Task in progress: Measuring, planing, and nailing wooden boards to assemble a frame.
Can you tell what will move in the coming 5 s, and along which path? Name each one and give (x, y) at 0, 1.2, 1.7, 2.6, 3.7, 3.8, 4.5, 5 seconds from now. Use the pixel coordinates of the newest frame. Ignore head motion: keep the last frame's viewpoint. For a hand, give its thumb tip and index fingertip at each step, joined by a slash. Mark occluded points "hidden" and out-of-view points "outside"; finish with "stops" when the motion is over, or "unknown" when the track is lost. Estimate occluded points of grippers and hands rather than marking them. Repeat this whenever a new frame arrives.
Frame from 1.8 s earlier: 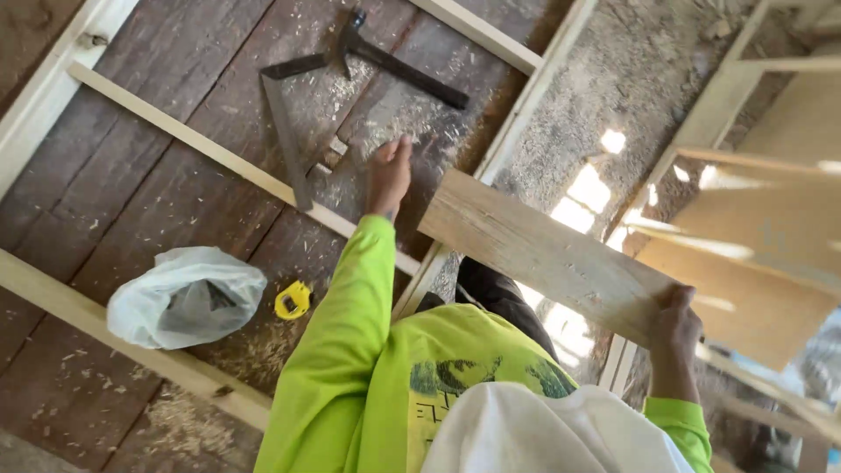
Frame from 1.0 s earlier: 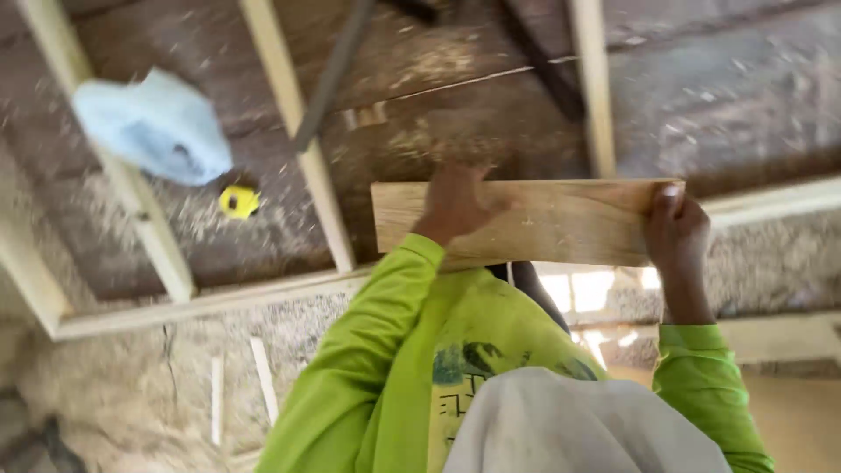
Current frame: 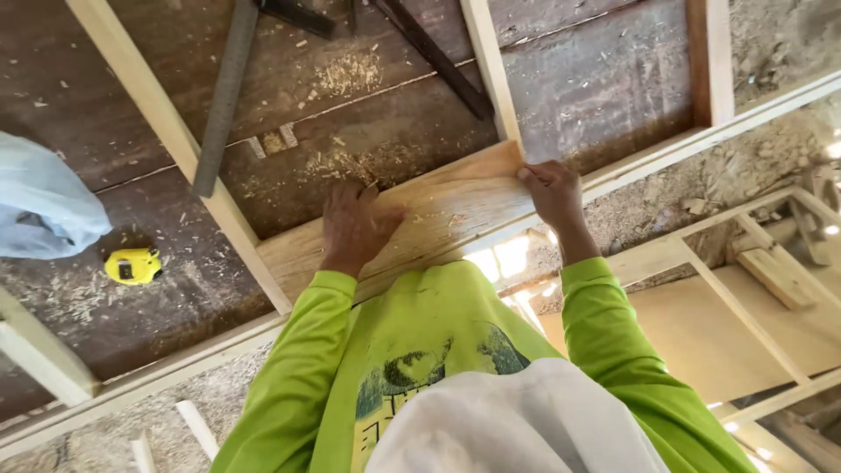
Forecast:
short wide wooden board: (401, 223) (391, 226) (400, 217) (384, 220) (441, 256) (457, 252) (429, 220) (401, 227)
claw hammer with black handle: (423, 46) (415, 27) (612, 166) (548, 222) (571, 211) (589, 207) (557, 158) (578, 207)
left hand: (407, 210)/(373, 190) (411, 191)/(373, 195) (403, 195)/(368, 199) (385, 195)/(357, 204) (461, 261)/(417, 244) (476, 243)/(432, 232) (422, 195)/(387, 213) (410, 198)/(370, 198)
right hand: (525, 170)/(525, 165) (411, 61)/(429, 22) (655, 162)/(621, 158) (601, 230)/(571, 248) (562, 220)/(567, 222) (572, 215)/(576, 235) (534, 171)/(546, 184) (610, 201)/(584, 223)

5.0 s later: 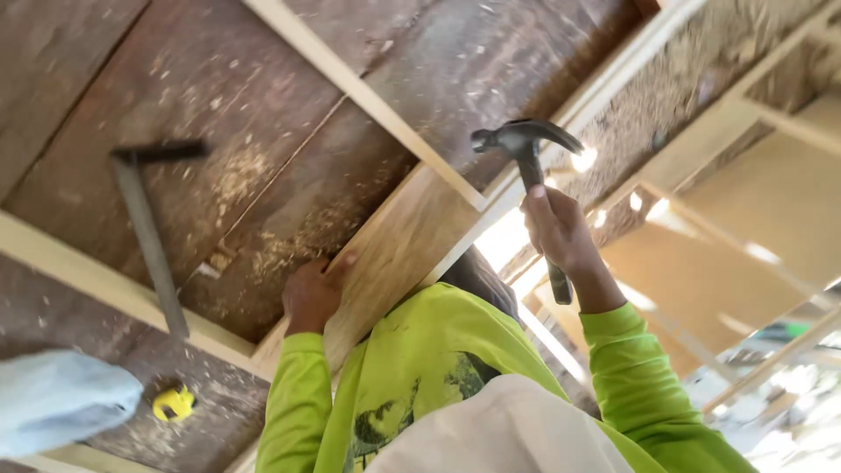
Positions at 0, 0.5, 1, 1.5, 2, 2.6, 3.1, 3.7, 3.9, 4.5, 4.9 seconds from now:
claw hammer with black handle: (535, 184) (534, 200) (525, 226) (496, 264) (443, 244) (314, 381) (325, 349) (346, 356) (345, 361) (445, 276) (512, 215)
left hand: (352, 260)/(325, 268) (342, 261)/(325, 283) (346, 264)/(323, 287) (345, 257)/(321, 279) (331, 282)/(291, 272) (293, 459)/(295, 455) (248, 434)/(250, 430) (266, 401)/(273, 398) (287, 398)/(281, 398) (294, 386)/(293, 390) (300, 379)/(289, 384)
right hand: (540, 189)/(529, 217) (546, 212)/(529, 234) (529, 239)/(527, 255) (502, 274)/(505, 244) (462, 268)/(460, 261) (328, 384)/(330, 371) (349, 360)/(354, 346) (358, 362)/(365, 347) (353, 373)/(363, 361) (447, 298)/(450, 293) (516, 238)/(516, 254)

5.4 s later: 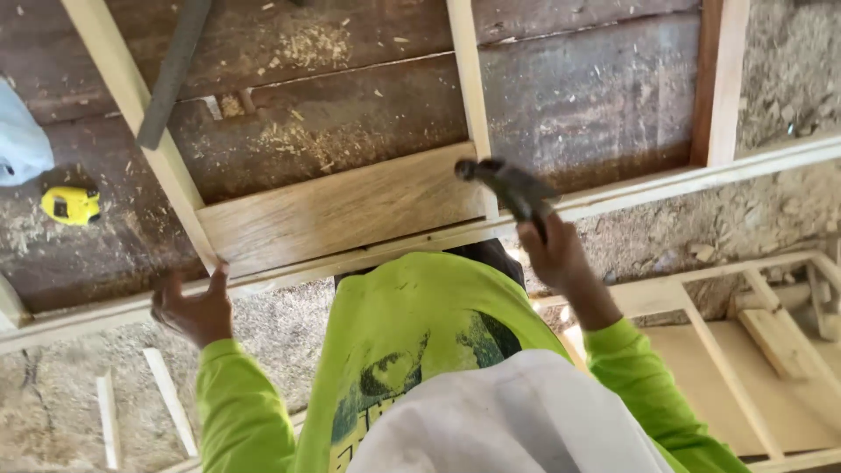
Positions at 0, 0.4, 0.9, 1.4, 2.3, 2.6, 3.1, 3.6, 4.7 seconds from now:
claw hammer with black handle: (526, 204) (494, 117) (471, 103) (334, 117) (314, 163) (337, 246) (333, 275) (305, 174) (279, 189)
left hand: (219, 266)/(181, 269) (268, 255)/(229, 292) (269, 256)/(235, 302) (265, 273)/(272, 274) (257, 285)/(263, 273) (263, 281)/(269, 272) (258, 286)/(262, 276) (254, 280)/(267, 272) (250, 293)/(266, 276)
right hand: (531, 220)/(527, 212) (497, 124)/(486, 111) (481, 118)/(476, 108) (346, 131)/(345, 109) (328, 177)/(337, 167) (339, 256)/(345, 247) (343, 279)/(345, 263) (307, 180)/(324, 180) (291, 200)/(294, 196)

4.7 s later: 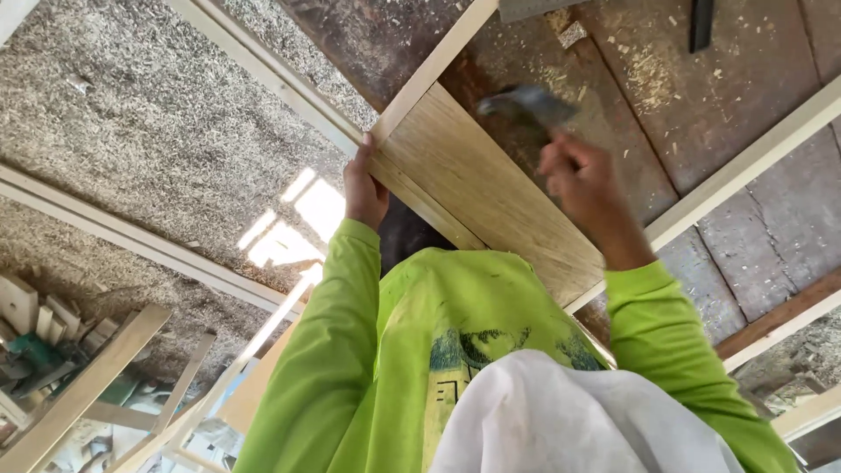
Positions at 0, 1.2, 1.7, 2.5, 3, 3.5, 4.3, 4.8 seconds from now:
claw hammer with black handle: (548, 134) (700, 224) (685, 249) (627, 347) (620, 330) (558, 351) (542, 344) (597, 383)
left hand: (368, 139)/(382, 140) (445, 190)/(448, 186) (455, 201)/(451, 189) (453, 196)/(443, 178) (444, 194)/(433, 172) (440, 192)/(431, 170) (444, 199)/(428, 175) (475, 255)/(447, 246)
right hand: (546, 153)/(543, 149) (695, 233)/(705, 211) (674, 267)/(670, 248) (620, 353)/(615, 344) (617, 334)/(618, 330) (564, 357)/(551, 355) (548, 347)/(542, 350) (604, 385)/(577, 386)

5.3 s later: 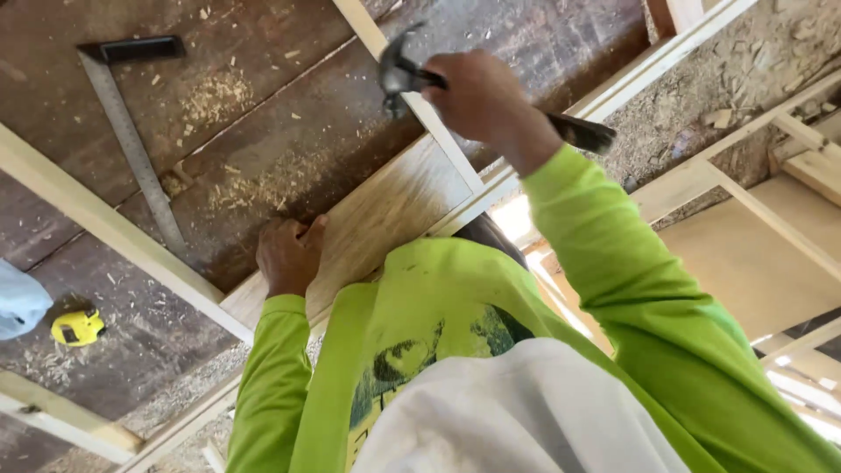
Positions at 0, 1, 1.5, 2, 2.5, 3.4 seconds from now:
claw hammer with black handle: (447, 85) (569, 201) (567, 195) (533, 117) (612, 85) (563, 109)
left hand: (325, 216)/(301, 238) (356, 219)/(324, 208) (445, 266)/(441, 264) (414, 226)/(413, 214) (466, 188)/(452, 182) (480, 197)/(460, 196)
right hand: (427, 94)/(426, 89) (549, 193)/(560, 218) (542, 198)/(567, 211) (519, 138)/(535, 126) (612, 126)/(600, 73) (569, 122)/(566, 113)

